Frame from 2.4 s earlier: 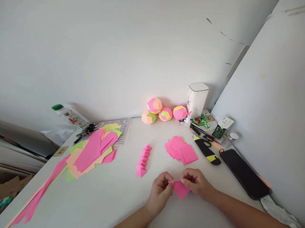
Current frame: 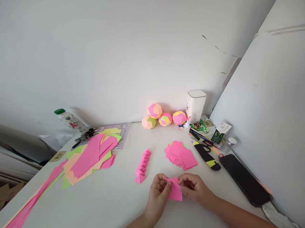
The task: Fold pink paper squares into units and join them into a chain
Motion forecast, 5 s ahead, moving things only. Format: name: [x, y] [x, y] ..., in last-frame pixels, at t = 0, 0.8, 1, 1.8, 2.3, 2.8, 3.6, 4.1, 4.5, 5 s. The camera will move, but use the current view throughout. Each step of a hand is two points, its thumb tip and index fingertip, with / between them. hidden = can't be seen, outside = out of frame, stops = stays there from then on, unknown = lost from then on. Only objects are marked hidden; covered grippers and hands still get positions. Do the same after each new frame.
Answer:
pink paper square: [175, 189] [175, 186] [175, 185] [179, 188] [178, 187] [179, 188] [178, 191] [178, 192] [179, 193] [179, 196]
left hand: [171, 181]/[167, 181] [175, 188]/[176, 177] [175, 188]/[176, 178] [178, 190]/[180, 183] [176, 191]/[178, 178] [178, 190]/[183, 187] [178, 190]/[183, 187] [178, 191]/[183, 198] [179, 192]/[174, 206] [179, 191]/[172, 206]
right hand: [179, 188]/[180, 187] [179, 188]/[182, 189] [180, 186]/[183, 191] [180, 189]/[177, 192] [180, 189]/[186, 200] [180, 187]/[180, 188] [181, 184]/[179, 185] [181, 185]/[180, 187] [181, 186]/[182, 191] [181, 187]/[183, 190]

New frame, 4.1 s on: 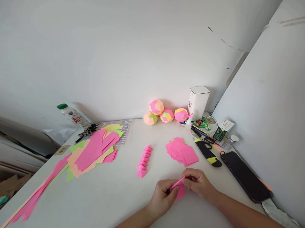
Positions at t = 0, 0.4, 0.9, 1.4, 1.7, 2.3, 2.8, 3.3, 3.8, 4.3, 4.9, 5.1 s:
left hand: [179, 186]/[183, 193] [180, 187]/[175, 200] [180, 186]/[173, 200] [180, 186]/[170, 197] [180, 186]/[170, 198] [179, 187]/[172, 199] [178, 184]/[178, 190] [178, 182]/[180, 189] [178, 181]/[181, 192] [178, 184]/[178, 189] [174, 181]/[171, 187] [172, 178]/[171, 182]

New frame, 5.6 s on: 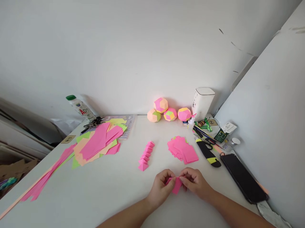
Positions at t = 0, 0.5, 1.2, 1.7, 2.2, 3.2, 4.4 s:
pink paper square: [176, 184] [175, 188] [173, 186] [177, 182] [177, 180] [181, 187] [177, 175]
left hand: [176, 179]/[174, 182] [176, 183]/[175, 186] [177, 180]/[175, 184] [174, 174]/[171, 179] [171, 170]/[170, 175] [179, 187]/[179, 172] [174, 175]/[175, 185]
right hand: [179, 178]/[180, 182] [180, 183]/[182, 185] [179, 180]/[182, 183] [183, 175]/[187, 178] [184, 170]/[185, 174] [182, 181]/[185, 184] [183, 176]/[183, 177]

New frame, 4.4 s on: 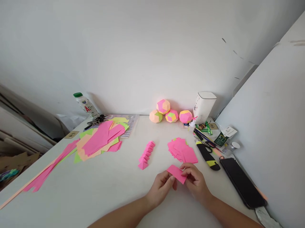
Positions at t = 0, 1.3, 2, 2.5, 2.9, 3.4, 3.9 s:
left hand: [174, 175]/[175, 184] [179, 178]/[179, 182] [176, 174]/[178, 177] [179, 177]/[178, 181] [179, 177]/[180, 182] [179, 179]/[180, 185] [178, 183]/[178, 187]
right hand: [183, 176]/[183, 177] [179, 177]/[182, 182] [180, 175]/[180, 178] [180, 175]/[181, 181] [180, 175]/[181, 181] [180, 175]/[181, 182] [179, 183]/[180, 184]

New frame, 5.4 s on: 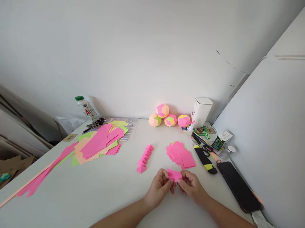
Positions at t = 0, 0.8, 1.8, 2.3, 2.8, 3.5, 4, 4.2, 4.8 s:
pink paper square: [174, 175] [176, 178] [177, 186] [175, 187] [174, 186] stops
left hand: [174, 178]/[168, 179] [173, 178]/[173, 185] [178, 187]/[172, 184] [176, 182]/[171, 182] [174, 185]/[179, 176] [175, 185]/[179, 181] [176, 184]/[180, 188] [176, 184]/[180, 190] [175, 181]/[179, 183]

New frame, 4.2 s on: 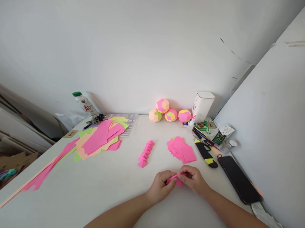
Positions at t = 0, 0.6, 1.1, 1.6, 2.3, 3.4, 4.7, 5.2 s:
left hand: [177, 179]/[181, 184] [176, 176]/[180, 177] [177, 178]/[175, 170] [176, 174]/[174, 169] [177, 174]/[174, 177] [175, 172]/[171, 176] [176, 179]/[172, 181] [174, 173]/[170, 176]
right hand: [178, 176]/[179, 178] [181, 172]/[179, 177] [178, 173]/[177, 175] [177, 174]/[173, 174] [177, 176]/[174, 175] [177, 177]/[173, 180] [179, 179]/[180, 184] [179, 174]/[181, 177]

